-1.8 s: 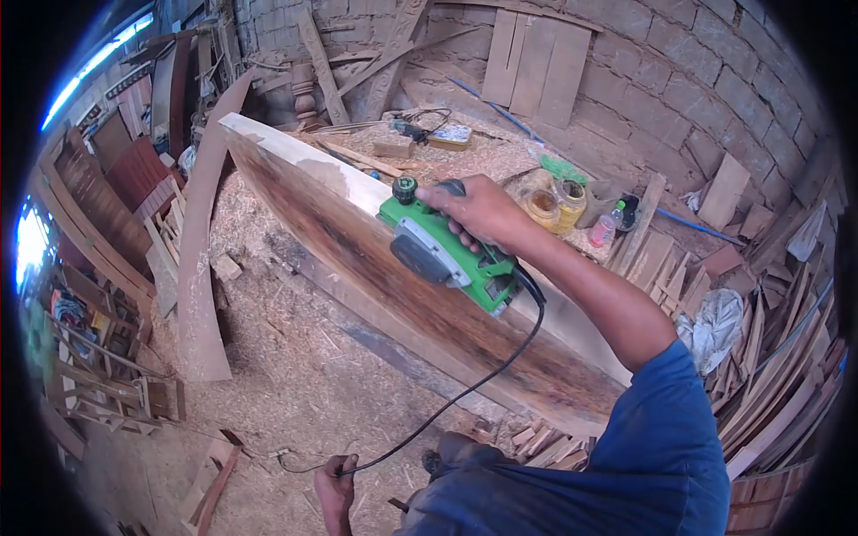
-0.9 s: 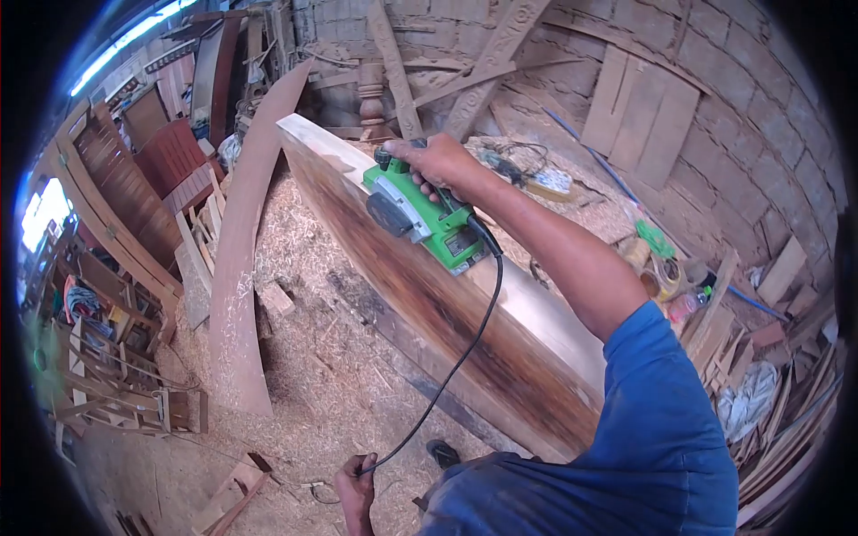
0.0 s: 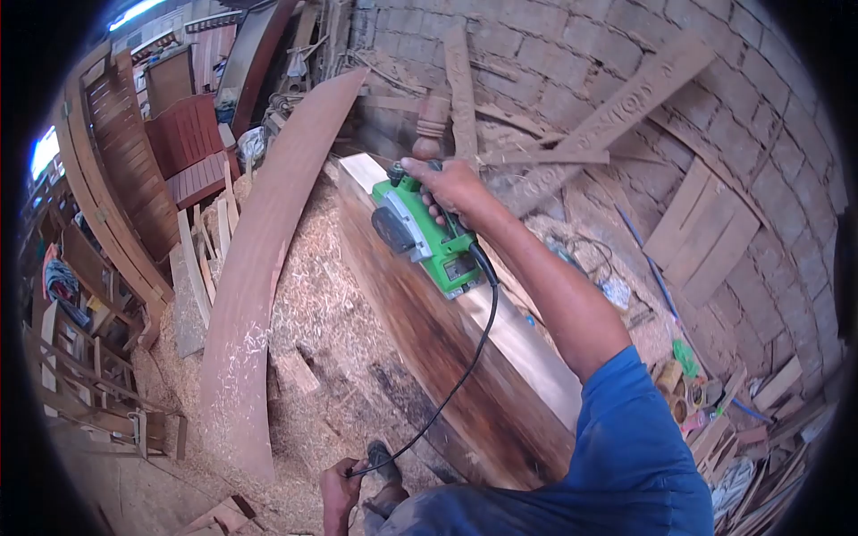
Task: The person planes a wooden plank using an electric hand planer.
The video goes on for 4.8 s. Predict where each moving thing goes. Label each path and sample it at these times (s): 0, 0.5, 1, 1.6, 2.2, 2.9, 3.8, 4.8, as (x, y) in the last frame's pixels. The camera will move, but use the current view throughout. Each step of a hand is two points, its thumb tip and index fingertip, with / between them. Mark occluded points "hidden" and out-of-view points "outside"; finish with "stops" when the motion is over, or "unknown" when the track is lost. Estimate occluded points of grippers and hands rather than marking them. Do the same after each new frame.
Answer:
green electric hand planer: (424, 230) (365, 173) (350, 156) (650, 452) hidden hidden outside outside
black power cord: (449, 395) (387, 333) (355, 315) (533, 506) outside outside outside outside
left hand: (366, 464)/(358, 471) (324, 428)/(320, 436) (333, 437)/(334, 446) outside outside outside unknown
right hand: (402, 163)/(427, 194) (349, 117)/(369, 144) (330, 101)/(342, 123) (677, 417)/(666, 420) unknown

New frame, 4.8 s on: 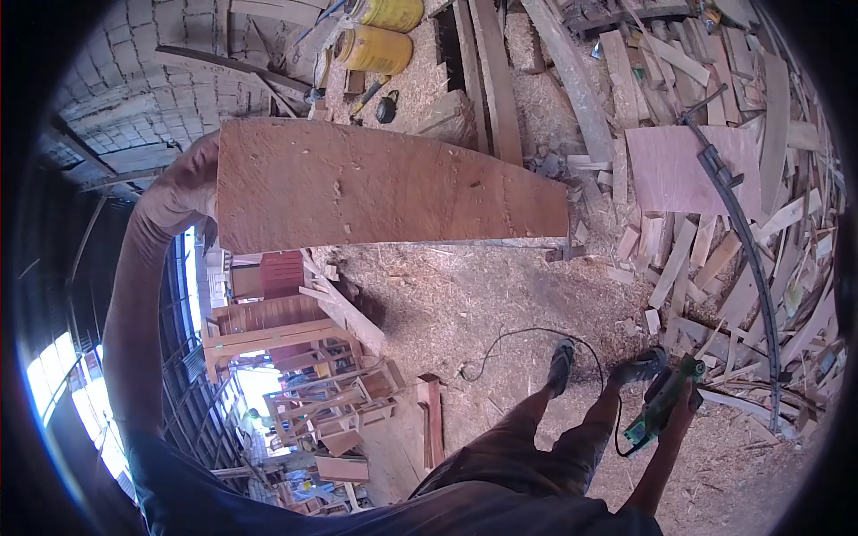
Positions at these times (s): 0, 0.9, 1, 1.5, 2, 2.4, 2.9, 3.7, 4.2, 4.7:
green electric hand planer: (664, 402) (666, 395) (664, 395) (662, 390) (613, 389) (496, 358) (262, 322) (196, 239) (204, 235) (217, 231)
black power cord: (536, 330) (522, 329) (520, 329) (503, 329) (477, 326) (433, 320) (266, 341) (200, 278) (209, 267) (223, 251)
left hand: (216, 209)/(259, 136) (218, 203)/(270, 129) (218, 202)/(268, 129) (226, 222)/(231, 206) (250, 228)/(239, 221) (253, 222)/(244, 217) (255, 226)/(239, 222) (256, 228)/(240, 221) (265, 224)/(257, 233) (273, 222)/(281, 227)
right hand: (692, 380)/(686, 378) (699, 380)/(693, 377) (698, 377)/(692, 376) (696, 374)/(692, 367) (641, 371)/(636, 362) (508, 340)/(516, 340) (251, 335)/(269, 319) (183, 236)/(197, 228) (194, 235)/(210, 224) (207, 230)/(219, 224)

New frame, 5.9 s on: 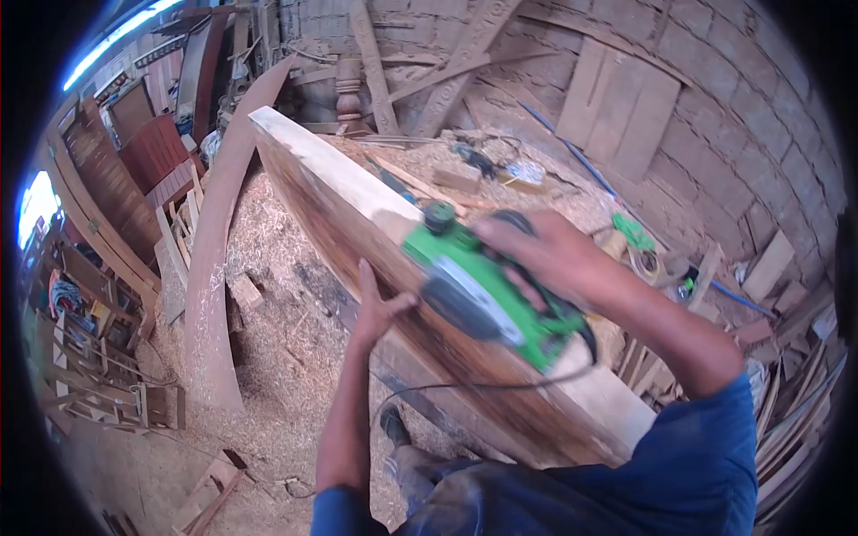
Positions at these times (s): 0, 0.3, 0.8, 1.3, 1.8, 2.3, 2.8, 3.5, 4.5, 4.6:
green electric hand planer: (489, 284) (659, 427) (578, 334) (350, 180) (290, 143) (418, 241) (664, 415) (390, 207) (282, 142) (312, 168)
black power cord: (469, 386) (643, 494) (556, 440) (383, 291) (345, 225) (423, 351) (652, 489) (440, 315) (331, 252) (374, 303)
left hand: (419, 299)/(363, 262) (418, 295)/(366, 264) (419, 297)/(371, 266) (420, 302)/(367, 272) (370, 280)/(354, 269) (395, 280)/(367, 267) (415, 281)/(373, 271) (413, 291)/(381, 278) (313, 289)/(333, 292) (334, 303)/(347, 302)
right hand: (478, 229)/(508, 272) (689, 431)/(677, 422) (574, 314)/(570, 326) (331, 127)/(362, 162) (267, 98)/(288, 120) (396, 174)/(422, 208) (692, 420)/(676, 411) (362, 156)/(395, 193) (256, 97)/(275, 115) (287, 118)/(314, 142)

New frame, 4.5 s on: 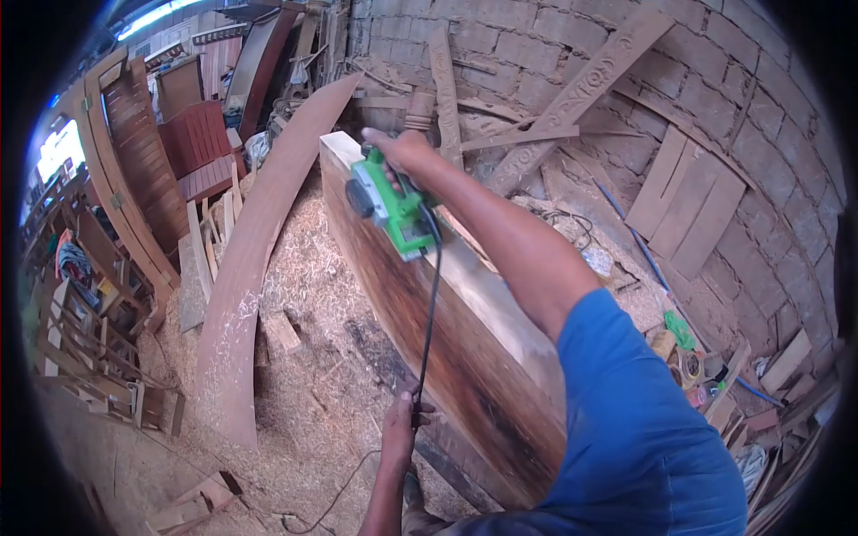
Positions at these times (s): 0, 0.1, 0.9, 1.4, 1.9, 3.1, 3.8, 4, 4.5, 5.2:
green electric hand planer: (389, 204) (455, 274) (699, 509) (604, 377) (471, 249) (463, 248) (690, 514) (673, 490) (538, 356) (364, 168)
black power cord: (426, 348) (467, 410) outside (618, 490) (491, 383) (440, 388) (605, 534) (596, 518) (526, 450) (403, 296)
left hand: (406, 393)/(418, 388) (428, 410)/(432, 400) (511, 393)/(481, 380) (519, 399)/(481, 384) (469, 387)/(453, 376) (415, 438)/(407, 431) (565, 491)/(536, 460) (565, 489)/(535, 460) (505, 459)/(480, 432) (386, 336)/(367, 316)
right hand: (364, 132)/(383, 165) (433, 195)/(461, 238) (714, 513)/(704, 504) (600, 325)/(601, 360) (446, 181)/(473, 227) (432, 158)/(450, 201) (710, 509)/(698, 497) (691, 470)/(679, 476) (526, 273)/(549, 323) (349, 114)/(368, 141)

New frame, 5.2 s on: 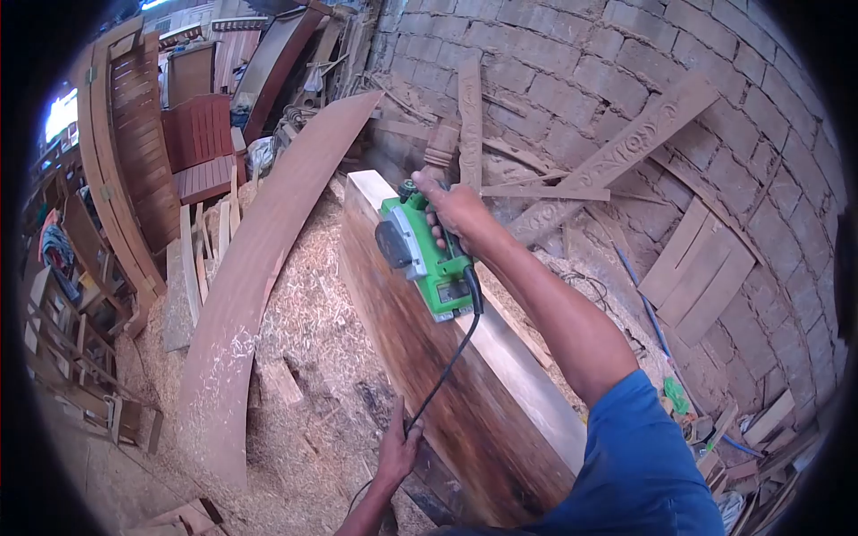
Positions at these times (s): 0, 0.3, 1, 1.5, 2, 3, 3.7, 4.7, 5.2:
green electric hand planer: (425, 251) (403, 223) (381, 181) (635, 463) hidden hidden outside outside outside
black power cord: (440, 383) (413, 363) (373, 350) (510, 521) hidden hidden outside outside outside
left hand: (421, 426)/(397, 400) (390, 417)/(367, 390) (369, 455)/(336, 436) outside/(423, 511) outside/(692, 513) unknown
right hand: (415, 175)/(432, 214) (393, 150)/(407, 187) (373, 116)/(379, 143) (671, 415)/(651, 436) unknown

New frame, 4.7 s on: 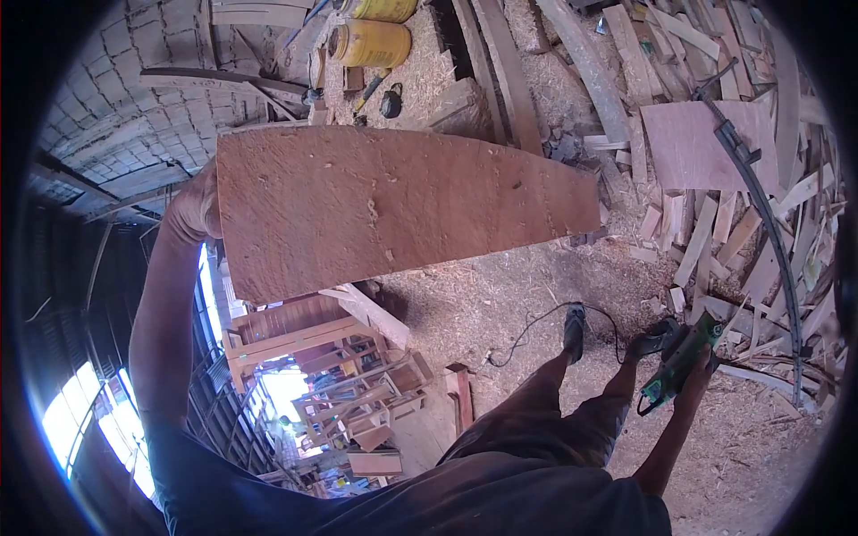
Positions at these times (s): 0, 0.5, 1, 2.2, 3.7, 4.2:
green electric hand planer: (681, 362) (675, 365) (646, 358) (621, 362) (217, 269) (217, 254)
black power cord: (543, 315) (527, 318) (526, 318) (520, 313) (235, 312) (221, 284)
left hand: (209, 231)/(277, 143) (229, 251)/(274, 126) (217, 233)/(242, 113) (255, 266)/(249, 248) (266, 251)/(251, 239) (266, 249)/(249, 239)
right hand: (708, 347)/(704, 345) (699, 353)/(697, 347) (670, 359)/(679, 346) (641, 363)/(647, 354) (205, 269)/(217, 260) (210, 253)/(219, 246)

